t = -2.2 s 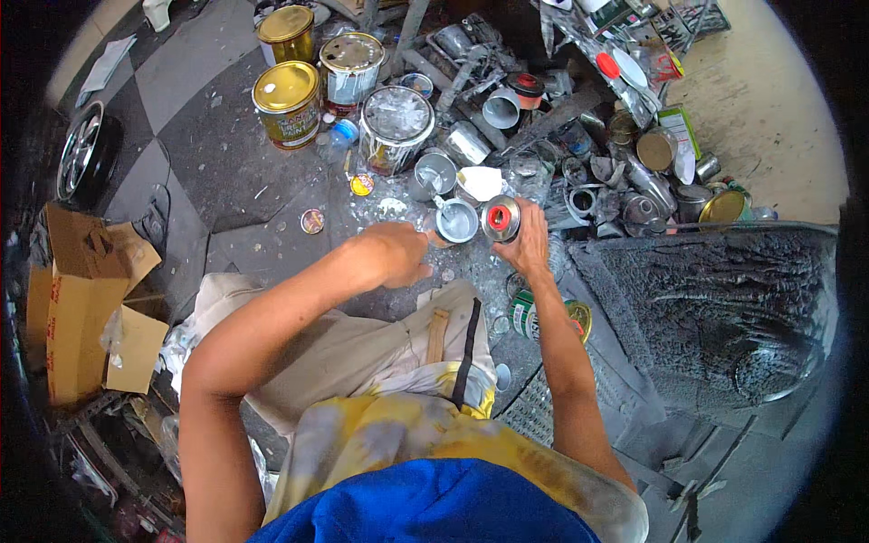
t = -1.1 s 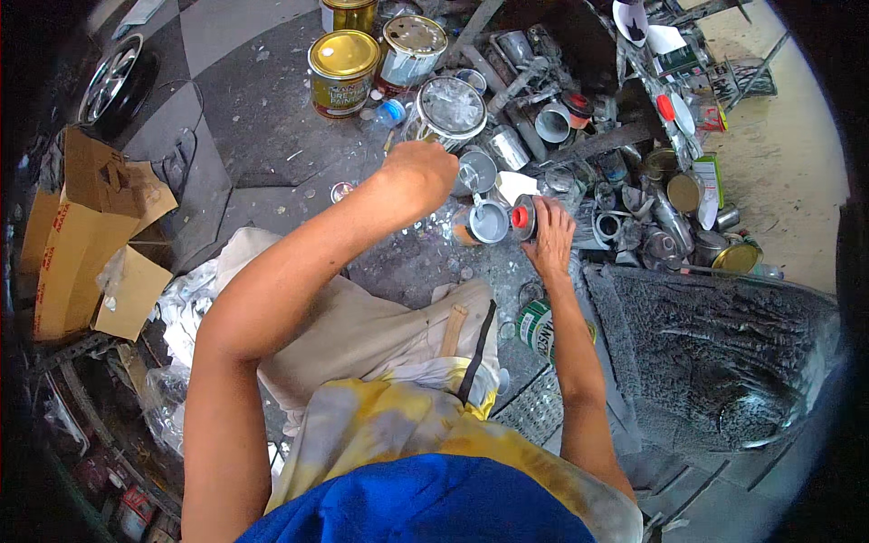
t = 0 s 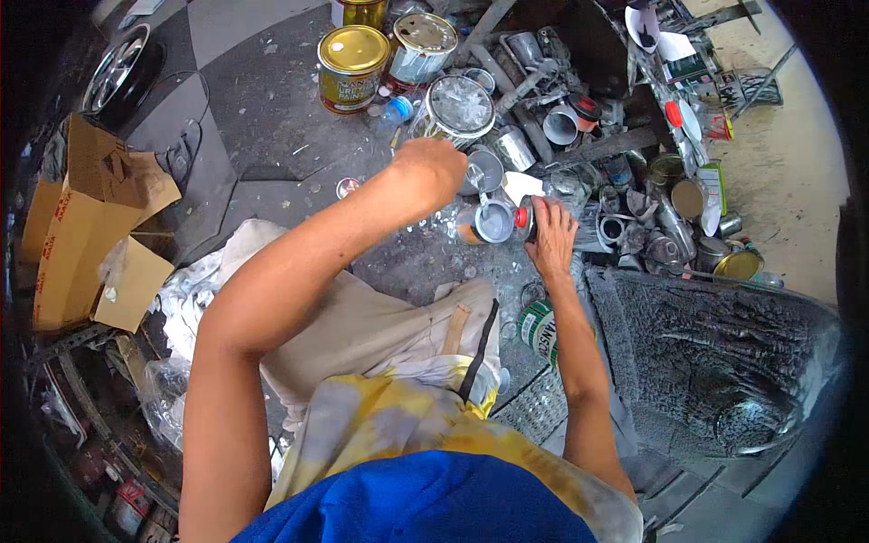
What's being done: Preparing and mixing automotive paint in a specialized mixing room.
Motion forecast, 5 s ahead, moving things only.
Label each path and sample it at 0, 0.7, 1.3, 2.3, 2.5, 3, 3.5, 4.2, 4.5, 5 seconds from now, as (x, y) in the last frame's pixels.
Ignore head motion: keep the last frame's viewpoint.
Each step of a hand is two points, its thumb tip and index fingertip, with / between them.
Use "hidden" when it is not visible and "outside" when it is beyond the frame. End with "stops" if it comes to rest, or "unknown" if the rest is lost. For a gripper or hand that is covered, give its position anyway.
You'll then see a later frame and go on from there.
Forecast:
small orange can with red spout: (527, 219) (523, 219) (559, 242) (573, 234) (572, 232) (566, 221) (554, 218) (591, 242) (748, 236) (802, 248)
paint stirring stick: (482, 197) (482, 197) (497, 211) (495, 207) (500, 210) (494, 201) (492, 201) (495, 214) (500, 212) (492, 206)
left hand: (451, 191)/(436, 178) (450, 191)/(435, 177) (501, 205)/(492, 201) (505, 198)/(493, 198) (507, 195)/(497, 196) (498, 194)/(489, 194) (497, 194)/(490, 192) (500, 201)/(495, 199) (492, 192)/(490, 190) (497, 193)/(489, 192)
right hand: (532, 247)/(536, 198) (532, 244)/(534, 195) (502, 255)/(543, 237) (518, 255)/(548, 216) (522, 250)/(542, 209) (530, 243)/(537, 199) (531, 243)/(536, 198) (527, 240)/(561, 232) (661, 209)/(656, 200) (645, 209)/(634, 204)

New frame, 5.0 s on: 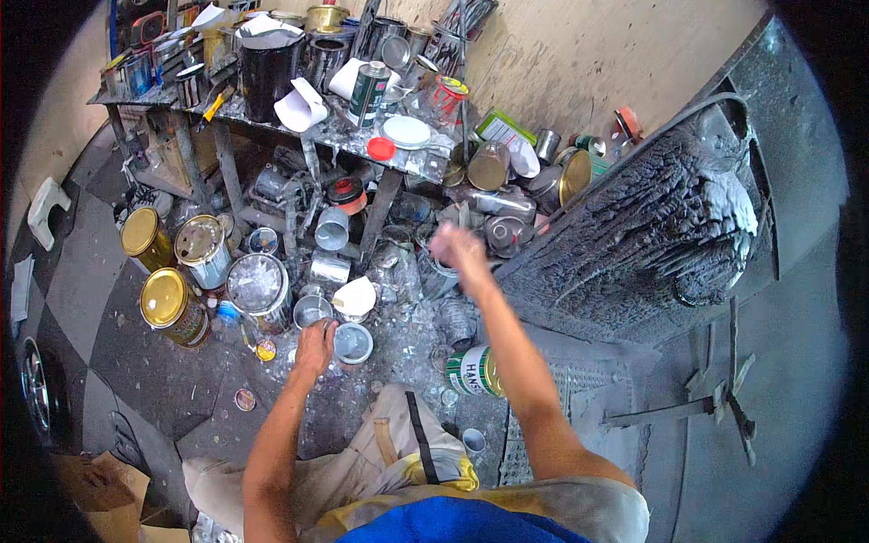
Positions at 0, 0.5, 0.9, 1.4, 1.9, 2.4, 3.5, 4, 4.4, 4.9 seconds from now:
small orange can with red spout: (627, 125) (627, 125) (627, 125) (531, 157) (543, 107) (601, 92) hidden hidden hidden hidden
left hand: (335, 324)/(332, 326) (341, 329)/(339, 329) (341, 328)/(340, 327) (351, 331)/(350, 331) (346, 337)/(345, 335) (343, 336)/(345, 334) (352, 319)/(352, 317) (342, 349)/(343, 347) (357, 332)/(351, 338) (353, 326)/(347, 327)
right hand: (451, 229)/(443, 232) (376, 416)/(379, 412) (428, 316)/(428, 314) (525, 171)/(553, 158) (531, 119)/(567, 110) (588, 95)/(625, 89) (658, 98)/(664, 96) (539, 44)/(541, 34) (420, 368)/(418, 354) (385, 427)/(400, 403)

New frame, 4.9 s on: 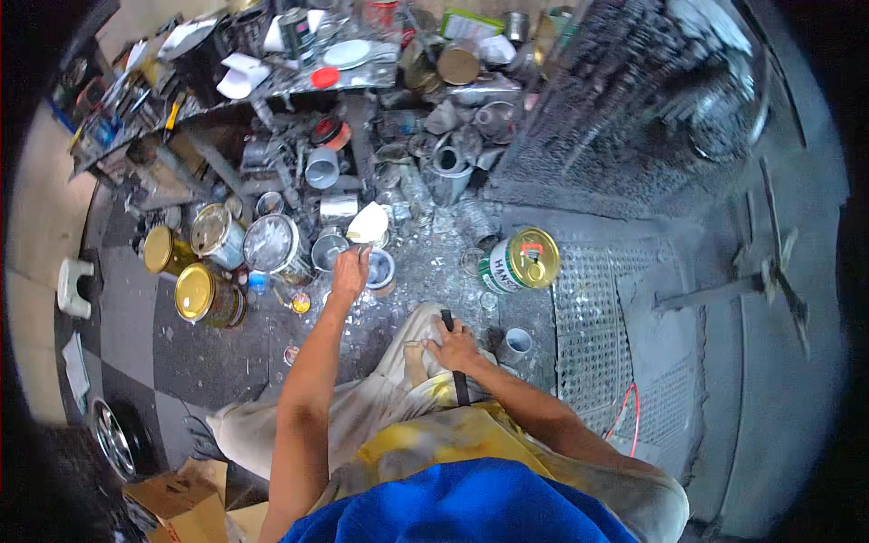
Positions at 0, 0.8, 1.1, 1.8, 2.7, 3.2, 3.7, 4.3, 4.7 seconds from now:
left hand: (369, 250)/(365, 254) (362, 245)/(356, 252) (361, 243)/(356, 248) (365, 245)/(358, 253) (362, 247)/(357, 248) stops
right hand: (426, 344)/(437, 316) (439, 328)/(440, 323) (443, 326)/(442, 320) stops

